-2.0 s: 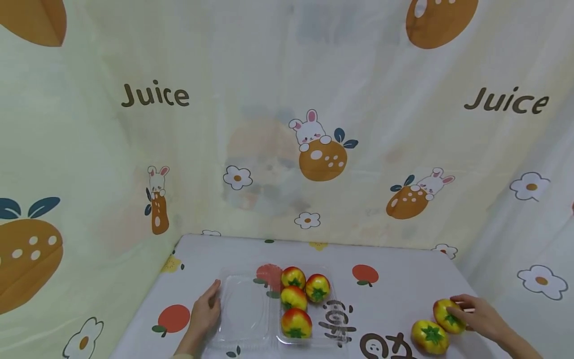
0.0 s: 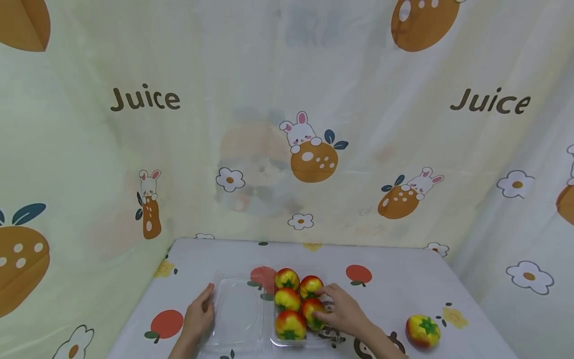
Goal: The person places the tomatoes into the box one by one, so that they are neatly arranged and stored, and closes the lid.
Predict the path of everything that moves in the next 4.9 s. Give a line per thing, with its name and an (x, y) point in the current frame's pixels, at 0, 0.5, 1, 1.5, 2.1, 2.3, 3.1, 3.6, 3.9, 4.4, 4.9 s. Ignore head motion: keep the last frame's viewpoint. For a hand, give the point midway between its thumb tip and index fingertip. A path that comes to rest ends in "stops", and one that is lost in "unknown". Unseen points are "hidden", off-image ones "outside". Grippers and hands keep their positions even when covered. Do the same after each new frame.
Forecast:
red and yellow tomato: (423, 331) (423, 331) (417, 330) (377, 328) (324, 325) stops
right hand: (322, 299) (391, 287) (416, 313) unknown

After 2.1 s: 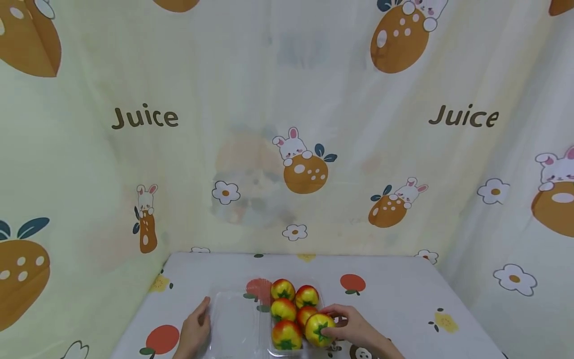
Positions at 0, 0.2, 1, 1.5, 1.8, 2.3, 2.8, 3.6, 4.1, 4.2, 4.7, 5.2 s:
right hand: (328, 312) (325, 316) (321, 323) (322, 328) (322, 328) (322, 325) (322, 326) (322, 321) stops

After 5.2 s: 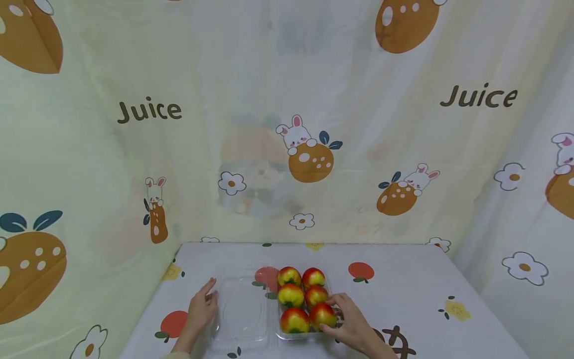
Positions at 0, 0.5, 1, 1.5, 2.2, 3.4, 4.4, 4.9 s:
clear plastic box with hinged lid: (274, 306) (275, 305) (275, 303) (276, 301) (278, 299) (288, 295) (301, 293) (305, 293)
left hand: (228, 282) (228, 280) (227, 276) (228, 268) (233, 254) (250, 238) (277, 233) (290, 232)
right hand: (330, 309) (337, 293) (342, 296) (343, 300) (343, 299) (348, 300) (352, 303) (354, 303)

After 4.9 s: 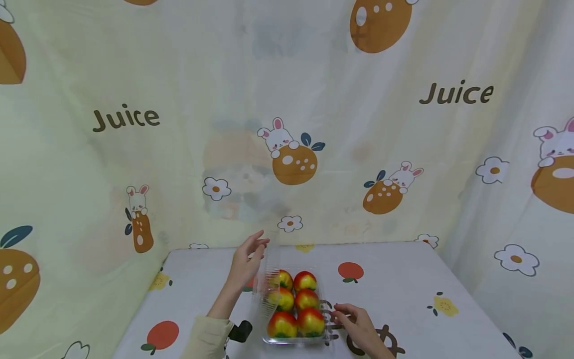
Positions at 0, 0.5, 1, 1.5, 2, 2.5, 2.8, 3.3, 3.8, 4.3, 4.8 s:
left hand: (274, 236) (286, 238) (295, 241) (305, 245) (307, 246) (310, 250) (310, 253) (313, 259) (312, 263) (314, 268) (315, 273)
right hand: (343, 304) (344, 304) (343, 303) (341, 292) (336, 263) (330, 259) (328, 259) (328, 262) (331, 261) stops

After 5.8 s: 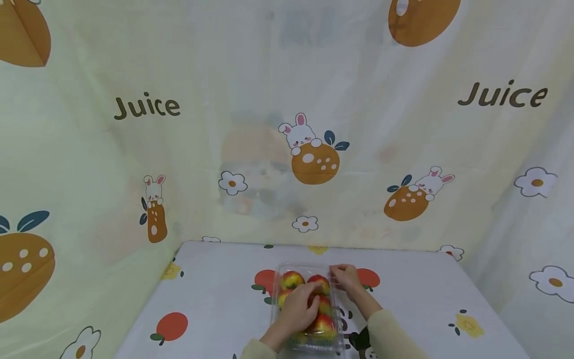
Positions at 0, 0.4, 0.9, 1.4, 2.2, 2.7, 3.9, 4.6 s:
right hand: (340, 265) (338, 268) (339, 269) (342, 285) (346, 307) (347, 318) (347, 343) (347, 343)

